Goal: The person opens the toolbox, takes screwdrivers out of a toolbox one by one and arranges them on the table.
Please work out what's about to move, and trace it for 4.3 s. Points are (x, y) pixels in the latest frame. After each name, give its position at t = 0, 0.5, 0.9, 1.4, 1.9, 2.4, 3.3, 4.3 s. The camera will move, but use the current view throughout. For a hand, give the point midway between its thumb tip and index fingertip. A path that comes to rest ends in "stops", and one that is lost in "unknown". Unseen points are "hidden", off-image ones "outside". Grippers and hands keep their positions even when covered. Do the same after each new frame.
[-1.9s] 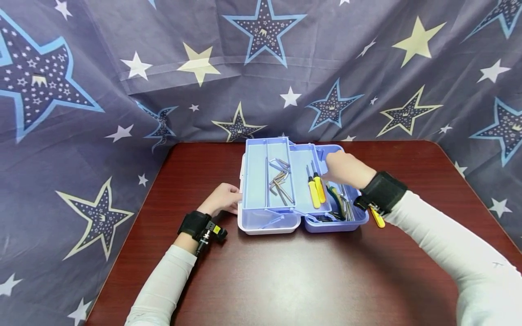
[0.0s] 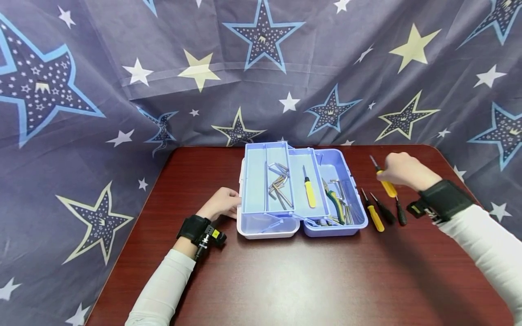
yellow-handled screwdriver: (386, 182) (423, 202) (417, 221) (412, 220) stops
yellow-handled screwdriver: (309, 188) (309, 188) (309, 188) (309, 188) (309, 188) (309, 188) (308, 189) (326, 183)
right hand: (374, 181) (408, 202) (404, 220) (405, 214) unknown

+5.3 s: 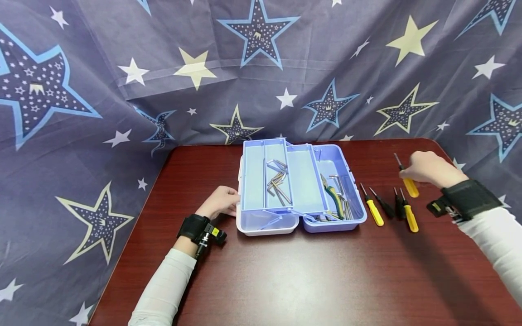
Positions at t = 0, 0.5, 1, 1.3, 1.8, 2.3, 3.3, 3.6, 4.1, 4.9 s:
blue and white plastic toolbox: (299, 188) (299, 188) (299, 188) (299, 188) (299, 188) (299, 188) (295, 187) (289, 185) (287, 182) (290, 175)
yellow-handled screwdriver: (407, 181) (414, 199) (421, 215) stops
left hand: (234, 200) (234, 200) (234, 200) (234, 200) (233, 208) (236, 221) (228, 216) (222, 211) (216, 198) (228, 176)

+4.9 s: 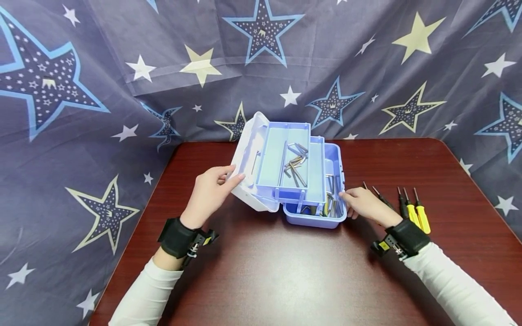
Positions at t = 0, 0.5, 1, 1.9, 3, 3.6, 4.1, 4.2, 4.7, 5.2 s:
blue and white plastic toolbox: (292, 172) (297, 170) (308, 170) (316, 175) stops
left hand: (231, 171) (251, 176) (278, 173) (331, 194) (319, 188) (258, 158) (238, 162) (237, 163) (238, 166) (249, 168)
right hand: (330, 200) (332, 199) (334, 200) (338, 204) (341, 194) (330, 190) (329, 186) (329, 187) (346, 185) (339, 174)

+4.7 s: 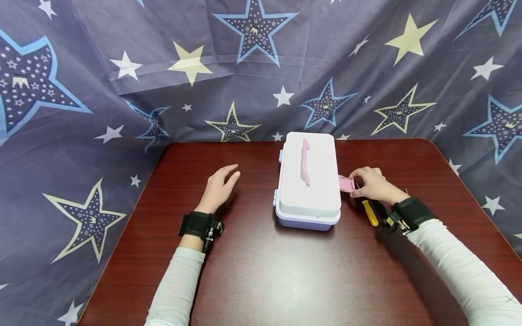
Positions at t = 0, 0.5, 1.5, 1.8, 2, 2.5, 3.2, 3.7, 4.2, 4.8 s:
blue and white plastic toolbox: (308, 180) (309, 180) (309, 181) (308, 181) (309, 180) (308, 181) (309, 182) (306, 186) (301, 189) (294, 192)
left hand: (230, 168) (241, 170) (272, 179) (274, 182) (274, 182) (268, 181) (284, 202) (273, 200) (250, 180) (245, 174)
right hand: (339, 186) (332, 175) (327, 175) (327, 176) (326, 176) (332, 166) (317, 137) (325, 146) (335, 174) (338, 200)

